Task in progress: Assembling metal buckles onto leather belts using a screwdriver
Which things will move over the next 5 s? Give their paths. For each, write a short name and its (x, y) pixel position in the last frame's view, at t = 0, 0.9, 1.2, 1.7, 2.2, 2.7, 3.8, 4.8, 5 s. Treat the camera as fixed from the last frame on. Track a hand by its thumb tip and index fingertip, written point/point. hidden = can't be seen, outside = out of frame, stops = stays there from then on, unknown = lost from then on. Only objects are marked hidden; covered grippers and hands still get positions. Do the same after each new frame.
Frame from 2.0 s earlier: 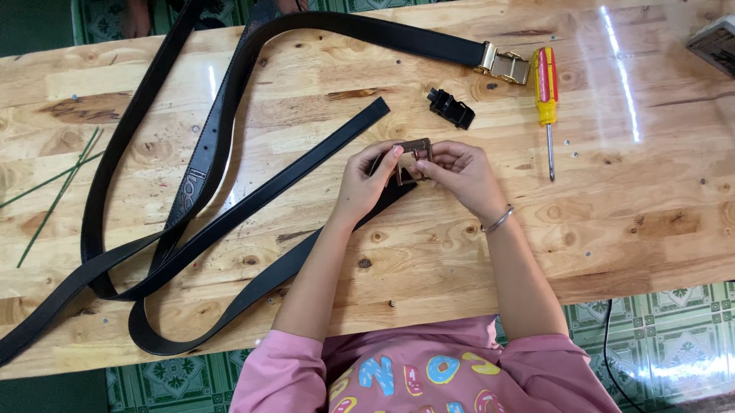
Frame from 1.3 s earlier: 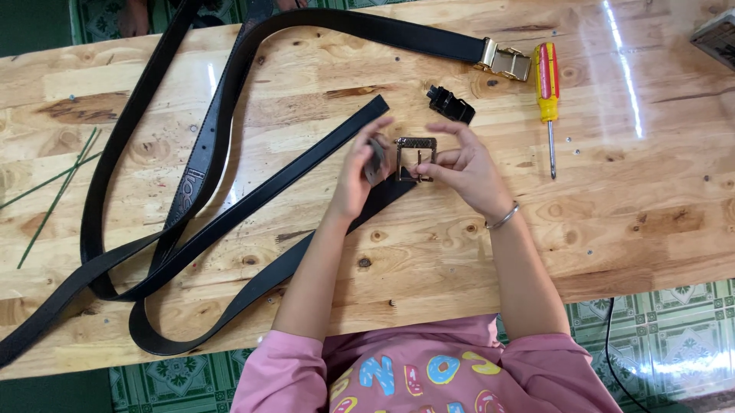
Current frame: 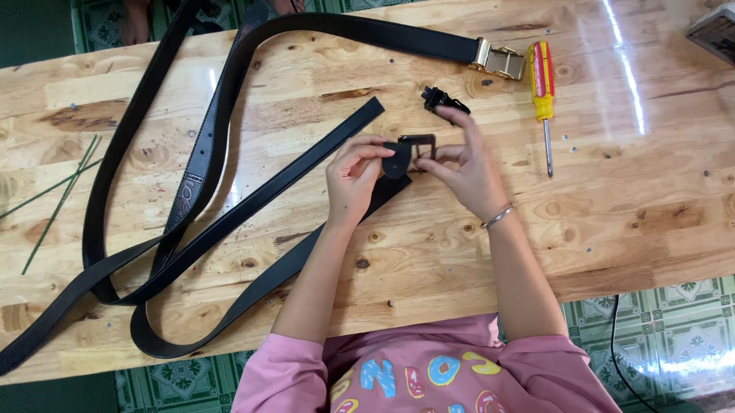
silver pin buckle: (418, 151) (415, 147) (415, 143) (413, 137) (414, 135) (410, 138) (396, 148) (389, 152) (387, 152)
small black leather tab: (396, 159) (406, 163) (403, 162) (401, 158) (412, 161) (415, 164) (401, 176) (390, 189) (390, 188)
left hand: (382, 155)/(392, 151) (391, 158)/(401, 155) (389, 158)/(395, 154) (384, 159)/(393, 156) (397, 157)/(399, 150) (395, 151)/(400, 146) (390, 147)/(390, 142) (392, 147)/(372, 116) (389, 148)/(379, 130)
right hand: (420, 162)/(444, 98) (418, 163)/(454, 101) (419, 160)/(452, 103) (414, 157)/(448, 108) (418, 151)/(444, 114) (412, 158)/(437, 123) (404, 175)/(411, 137) (390, 177)/(384, 171) (390, 176)/(384, 172)

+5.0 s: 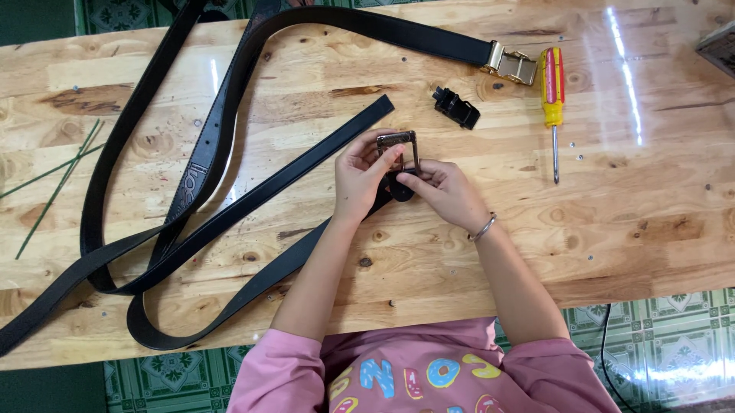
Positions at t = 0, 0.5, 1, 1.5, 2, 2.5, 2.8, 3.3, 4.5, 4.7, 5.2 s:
silver pin buckle: (399, 149) (413, 159) (489, 112) (471, 115) (452, 122) (447, 125) (446, 125) (449, 125) (434, 132) (433, 134) (435, 126)
small black leather tab: (400, 186) (407, 197) (461, 132) (451, 131) (431, 144) (425, 147) stops
left hand: (401, 146)/(392, 127) (415, 154)/(408, 128) (390, 147)/(393, 142) (426, 171)/(426, 166) (410, 151)/(412, 140) (409, 153)/(407, 135) (409, 153)/(407, 136) (402, 148)/(409, 134) (417, 158)/(407, 133) (418, 159)/(408, 136) (408, 186)/(395, 171)
right hand: (400, 174)/(394, 170) (401, 186)/(401, 174) (477, 126)/(474, 124) (469, 122)/(464, 129) (446, 136)/(443, 136) (440, 139)/(433, 138) (438, 140)/(432, 138) (437, 140)/(433, 135) (422, 153)/(423, 154) stops

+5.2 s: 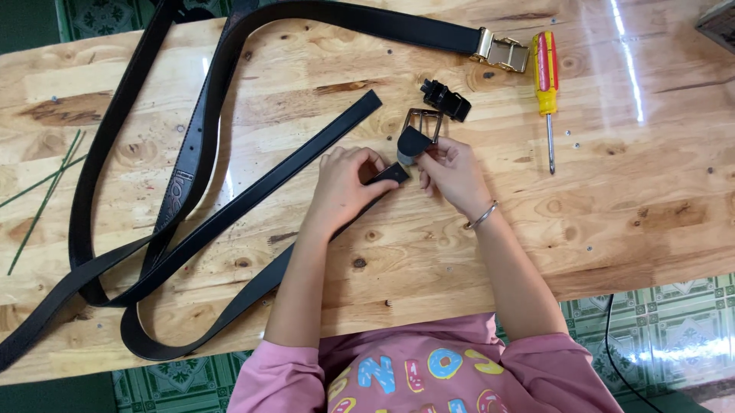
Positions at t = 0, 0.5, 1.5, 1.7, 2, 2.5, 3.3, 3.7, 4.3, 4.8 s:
silver pin buckle: (423, 124) (417, 133) (415, 137) (413, 135) (413, 132) (414, 133) (428, 162) (433, 163) stops
small black leather tab: (412, 145) (408, 152) (411, 155) (407, 156) (406, 157) (405, 157) (409, 169) stops
black ratchet buckle: (446, 100) (446, 100) (446, 100) (446, 100) (446, 100) (446, 100) (442, 102) (433, 104) stops
left hand: (397, 188)/(383, 173) (393, 168)/(392, 161) (398, 165)/(393, 165) (395, 166)/(391, 166) (393, 164)/(392, 165) (398, 168)/(393, 167) (400, 177)/(394, 173) (395, 173)/(396, 169) (402, 183)/(399, 176) (400, 176)/(399, 174)
right hand: (413, 157)/(413, 156) (415, 166)/(410, 165) (413, 173)/(439, 151) (412, 175)/(412, 159) (414, 174)/(411, 168) (412, 177)/(409, 172) (409, 169)/(404, 154) (411, 177)/(408, 149) (414, 176)/(409, 150) (410, 169)/(405, 147)

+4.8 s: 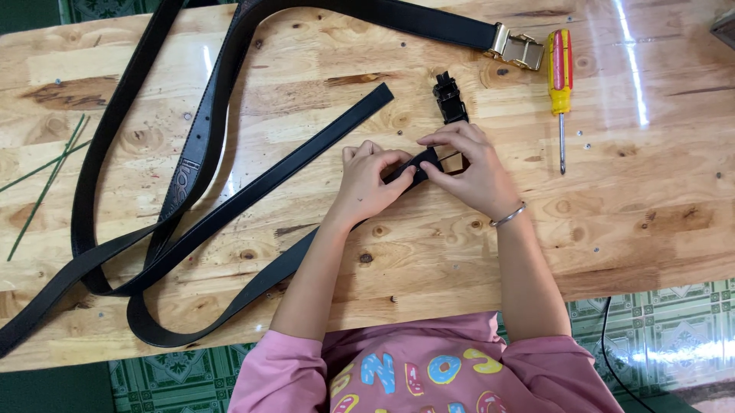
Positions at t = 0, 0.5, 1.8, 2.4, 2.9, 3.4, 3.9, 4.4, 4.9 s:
silver pin buckle: (449, 157) (437, 156) (436, 153) (432, 135) (435, 138) (434, 136) stops
small black leather tab: (424, 163) (414, 179) (418, 177) (414, 145) stops
left hand: (413, 171)/(411, 169) (414, 181)/(407, 177) (416, 181)/(405, 180) (406, 156)/(408, 152) stops
right hand: (423, 165)/(420, 142) (402, 142)/(402, 128) (404, 145)/(405, 140) (415, 160)/(416, 155) stops

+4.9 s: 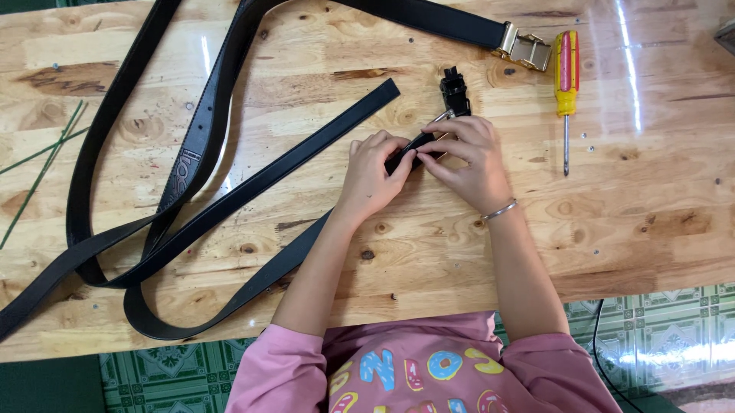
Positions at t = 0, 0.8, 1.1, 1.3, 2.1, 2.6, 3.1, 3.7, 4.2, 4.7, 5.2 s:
yellow and red screwdriver: (566, 95) (566, 95) (566, 95) (566, 95) (566, 95) (566, 95) (568, 95) (524, 134) (513, 145) (476, 178) (492, 165)
right hand: (420, 155)/(421, 151) (421, 156)/(424, 151) (423, 150)/(426, 143) (423, 152)/(425, 147) (420, 156)/(416, 150) (421, 155)/(423, 150) (554, 103)/(580, 95) (504, 141)/(500, 128) (481, 152)/(486, 139) (435, 168)/(472, 159) (460, 155)/(538, 109)

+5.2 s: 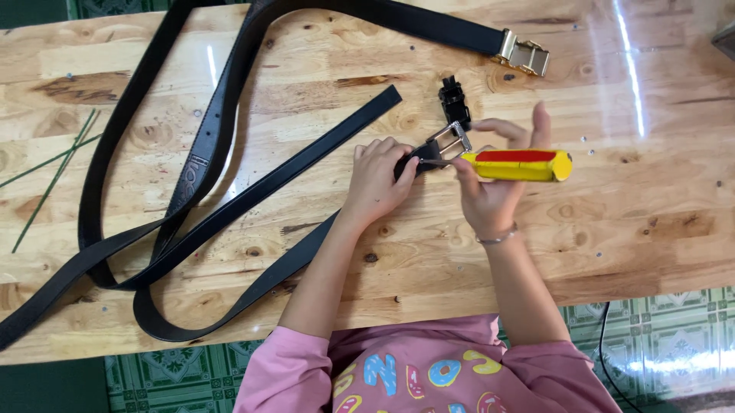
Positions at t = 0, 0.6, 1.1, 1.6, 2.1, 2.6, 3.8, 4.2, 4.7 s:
silver pin buckle: (450, 142) (447, 149) (450, 140) (447, 137) (450, 139) (450, 145) (450, 160) (450, 167) hidden
small black leather tab: (427, 156) (424, 160) (426, 155) (425, 157) (426, 155) (427, 156) (419, 169) (419, 170) (423, 159)
yellow and red screwdriver: (494, 165) (453, 144) (480, 146) (475, 153) (472, 170) (480, 182) (466, 137) (465, 144) (481, 147)
right hand: (462, 157)/(537, 111) (461, 145)/(466, 113) (484, 173)/(484, 132) (479, 176)/(471, 136) (450, 181)/(472, 145) (472, 205)/(473, 173) (430, 147)/(437, 108) (432, 152)/(441, 119) (462, 161)/(458, 131)

